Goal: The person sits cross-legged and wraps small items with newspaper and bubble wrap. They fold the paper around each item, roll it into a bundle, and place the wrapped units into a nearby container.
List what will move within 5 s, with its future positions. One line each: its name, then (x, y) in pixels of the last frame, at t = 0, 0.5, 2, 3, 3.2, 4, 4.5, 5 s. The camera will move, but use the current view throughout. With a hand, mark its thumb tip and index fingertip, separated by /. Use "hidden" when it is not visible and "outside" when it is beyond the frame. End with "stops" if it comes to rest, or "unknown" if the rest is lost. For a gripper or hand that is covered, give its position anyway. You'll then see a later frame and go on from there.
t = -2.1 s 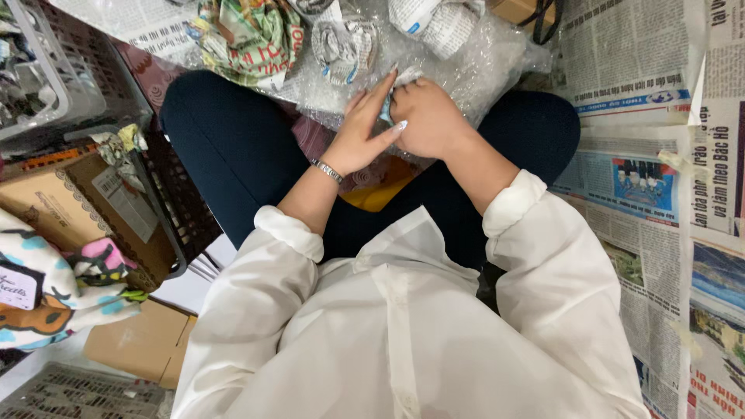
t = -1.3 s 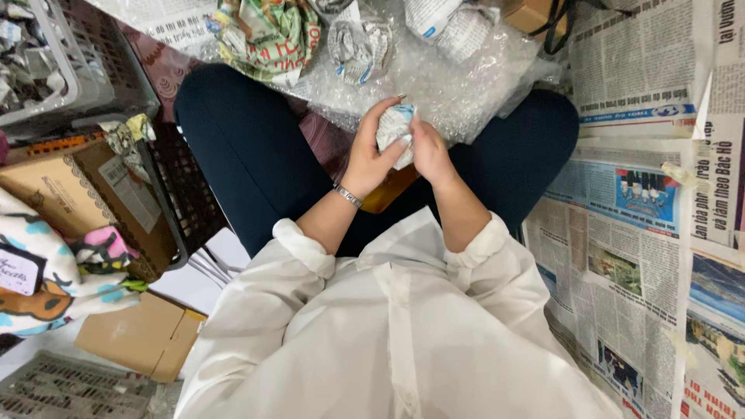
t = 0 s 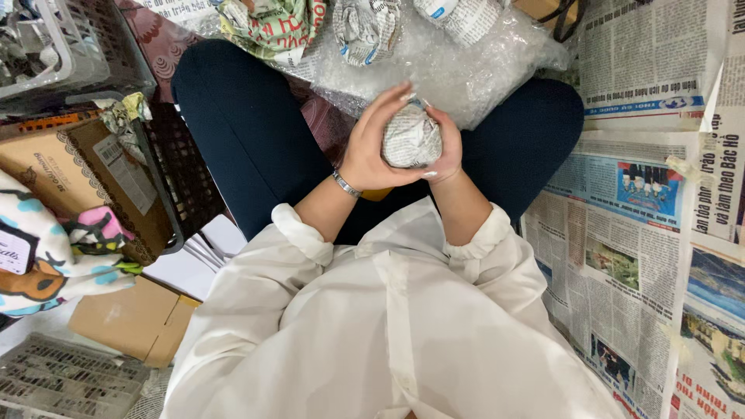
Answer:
round newspaper-wrapped bundle: (411, 137) (416, 147) (411, 142) (426, 132) (426, 125) outside outside outside
left hand: (426, 172)/(405, 100) (429, 193)/(417, 116) (426, 169)/(416, 130) (424, 155)/(410, 83) (421, 150)/(396, 75) (376, 99)/(375, 83) (401, 109)/(403, 97) (393, 91)/(398, 80)
right hand: (434, 109)/(411, 103) (443, 114)/(412, 108) (442, 97)/(396, 81) (451, 96)/(423, 88) (457, 95)/(437, 90) outside outside outside

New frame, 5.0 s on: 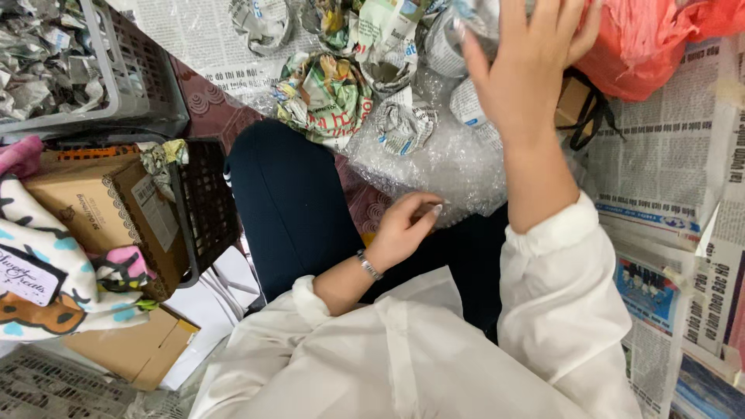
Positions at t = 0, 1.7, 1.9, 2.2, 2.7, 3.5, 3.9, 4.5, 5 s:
small oblong item rolled in newspaper: hidden hidden outside (445, 187) (427, 217) (431, 216) (436, 207) (428, 210) (436, 211)
left hand: (436, 210)/(441, 200) outside outside (429, 219)/(434, 167) (439, 246)/(428, 208) (414, 211)/(431, 203) (424, 218)/(429, 203) (427, 213)/(430, 195) (418, 213)/(427, 195)

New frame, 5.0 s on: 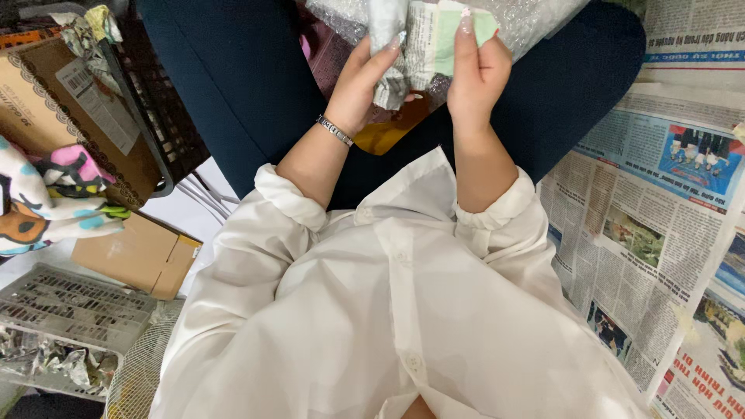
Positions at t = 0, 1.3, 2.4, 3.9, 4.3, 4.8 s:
small oblong item rolled in newspaper: (413, 47) (475, 63) (418, 12) (408, 33) (411, 26) (411, 37)
left hand: (389, 49)/(402, 30) (394, 59)/(399, 30) (356, 45)/(363, 14) (392, 26)/(372, 4) (397, 15)/(373, 15) (405, 45)/(369, 14)
right hand: (466, 28)/(450, 29) (581, 49)/(595, 4) (468, 92)/(490, 72) (411, 76)/(416, 34) (399, 91)/(401, 52) (424, 80)/(423, 50)

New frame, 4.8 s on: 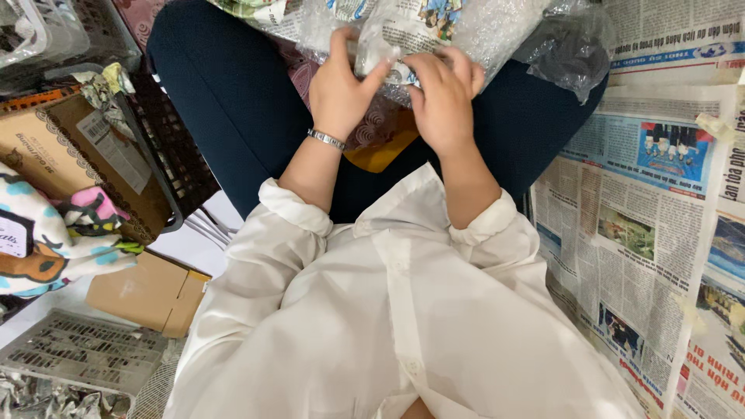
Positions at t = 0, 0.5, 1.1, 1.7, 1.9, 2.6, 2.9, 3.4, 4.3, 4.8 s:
small oblong item rolled in newspaper: (396, 52) (403, 55) (401, 43) (402, 41) (405, 41) (393, 40) (391, 39) (384, 37) (388, 37) (396, 31)
left hand: (391, 59)/(356, 35) (396, 76)/(386, 32) (395, 55)/(368, 28) (385, 49)/(375, 29) (385, 45)/(373, 39) (381, 61)/(366, 38) (368, 44)/(363, 39) (367, 41)/(355, 19) (371, 39)/(351, 12) (370, 60)/(373, 51)
right hand: (412, 90)/(408, 63) (414, 83)/(416, 45) (417, 66)/(420, 41) (418, 81)/(425, 25) (422, 62)/(425, 23) (434, 45)/outside (418, 49)/(421, 6) (410, 40)/(416, 2) (406, 53)/(414, 16) (416, 28)/outside

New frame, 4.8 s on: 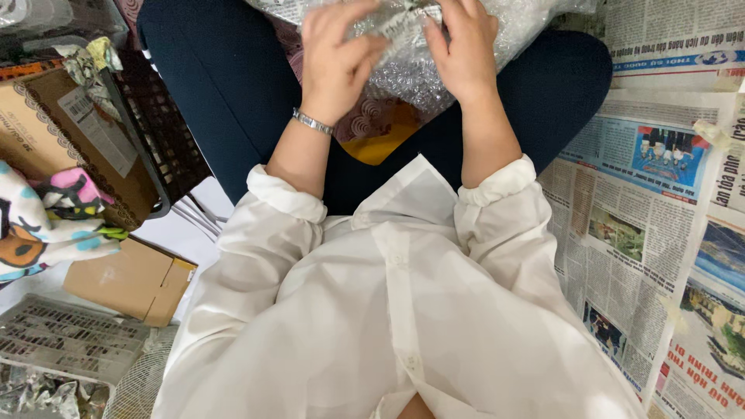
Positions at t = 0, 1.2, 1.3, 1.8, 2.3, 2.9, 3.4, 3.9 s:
small oblong item rolled in newspaper: (405, 26) (388, 66) (387, 64) (400, 70) (387, 68) (386, 78) (394, 93) (393, 111)
left hand: (377, 53)/(381, 45) (364, 45)/(380, 41) (374, 47)/(375, 48) (391, 61)/(385, 62) (371, 48)/(375, 60) (376, 53)/(371, 70) (389, 77)/(375, 89) (395, 93)/(378, 92)
right hand: (425, 24)/outside (416, 51)/(420, 42) (416, 42)/(419, 43) (416, 41)/(420, 49) (413, 71)/(424, 12) (396, 57)/(408, 67) (397, 66)/(403, 77) (389, 93)/(379, 91)

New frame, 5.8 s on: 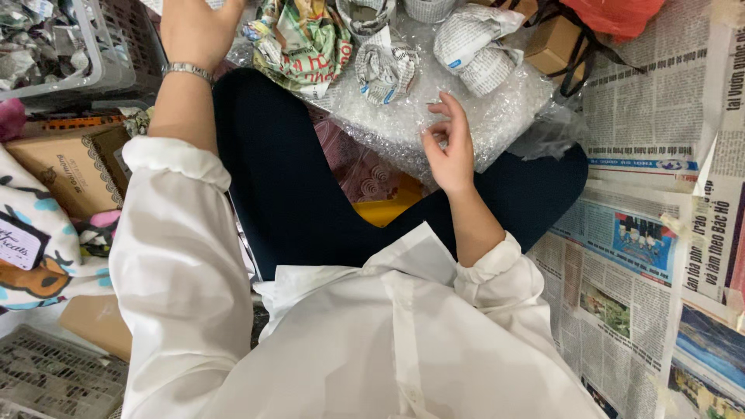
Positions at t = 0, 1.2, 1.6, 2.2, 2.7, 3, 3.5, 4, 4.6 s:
small crumpled piece of newspaper: hidden hidden hidden hidden (387, 165) (321, 128) (347, 134) (382, 159) (379, 153)
right hand: (425, 135)/(444, 95) (417, 111)/(432, 74) (419, 101)/(434, 67) (425, 108)/(435, 72) (395, 185)/(399, 162) (414, 161)/(438, 134) (423, 134)/(443, 118) (396, 176)/(393, 153) (400, 165)/(392, 145)

